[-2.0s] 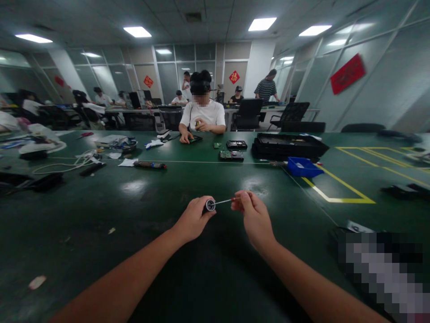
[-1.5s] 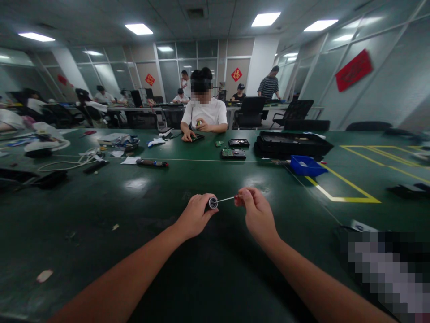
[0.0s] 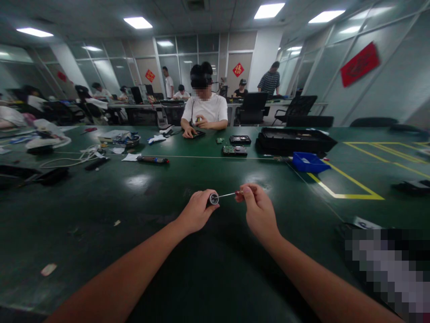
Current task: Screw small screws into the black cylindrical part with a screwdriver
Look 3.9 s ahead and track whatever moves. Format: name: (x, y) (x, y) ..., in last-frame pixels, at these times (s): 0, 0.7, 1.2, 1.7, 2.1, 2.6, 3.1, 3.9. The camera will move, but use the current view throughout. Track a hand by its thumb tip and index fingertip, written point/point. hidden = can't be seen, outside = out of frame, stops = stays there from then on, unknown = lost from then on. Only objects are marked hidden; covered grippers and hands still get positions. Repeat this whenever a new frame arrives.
right hand: (245, 186)/(240, 188) (238, 196)/(233, 198) (247, 184)/(241, 190) (243, 188)/(238, 189) (239, 193)/(236, 192) stops

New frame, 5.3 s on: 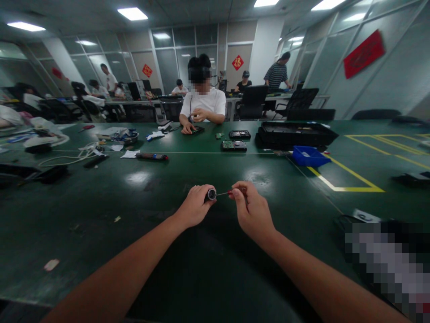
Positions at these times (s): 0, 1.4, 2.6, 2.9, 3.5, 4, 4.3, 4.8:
small red-handled screwdriver: (232, 193) (238, 186) (231, 196) (231, 196) (237, 189) (238, 187) (239, 187) hidden
small round end insert: (212, 195) (213, 194) (213, 196) (213, 196) (211, 192) (225, 216) (225, 216) (221, 208)
right hand: (235, 189)/(233, 188) (246, 177)/(242, 181) (233, 191)/(229, 192) (234, 192)/(230, 188) (245, 179)/(240, 184) (243, 181)/(240, 183) (238, 185)/(235, 186) (227, 217)/(225, 215)

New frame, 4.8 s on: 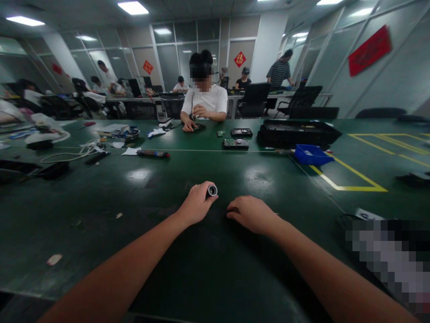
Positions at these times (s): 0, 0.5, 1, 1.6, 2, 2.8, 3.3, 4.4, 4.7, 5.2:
black cylindrical part with silver rim: (210, 191) (217, 199) (218, 201) (219, 201) (218, 200) (208, 190) (209, 190) (210, 193) stops
small red-handled screwdriver: hidden hidden hidden (235, 199) (236, 195) (235, 187) (233, 187) (233, 196) stops
small round end insert: (225, 206) (221, 198) hidden hidden hidden (210, 189) (211, 189) (212, 192) stops
left hand: (216, 195)/(216, 191) (224, 203)/(224, 199) (225, 205)/(228, 200) (224, 206)/(228, 200) (224, 205)/(226, 200) (215, 194)/(215, 187) (217, 193)/(216, 188) (218, 197)/(217, 191) stops
right hand: (230, 214)/(227, 213) (225, 199)/(221, 201) (226, 200)/(223, 204) (224, 201)/(227, 196) (227, 196)/(230, 192) (241, 183)/(236, 177) (237, 187)/(233, 181) (229, 195)/(236, 198) (232, 198)/(228, 192) (235, 193)/(229, 191)

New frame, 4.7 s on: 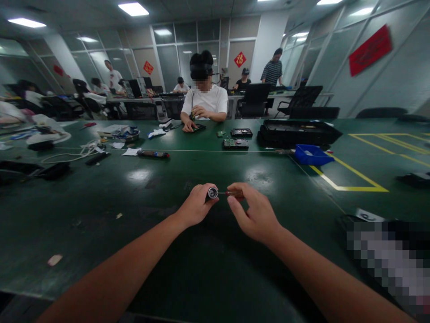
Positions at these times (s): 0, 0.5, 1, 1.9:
small red-handled screwdriver: (231, 193) (232, 194) (235, 192) (236, 186)
right hand: (231, 198)/(227, 192) (234, 193)/(228, 191) (239, 184)/(234, 187) (244, 178)/(240, 181)

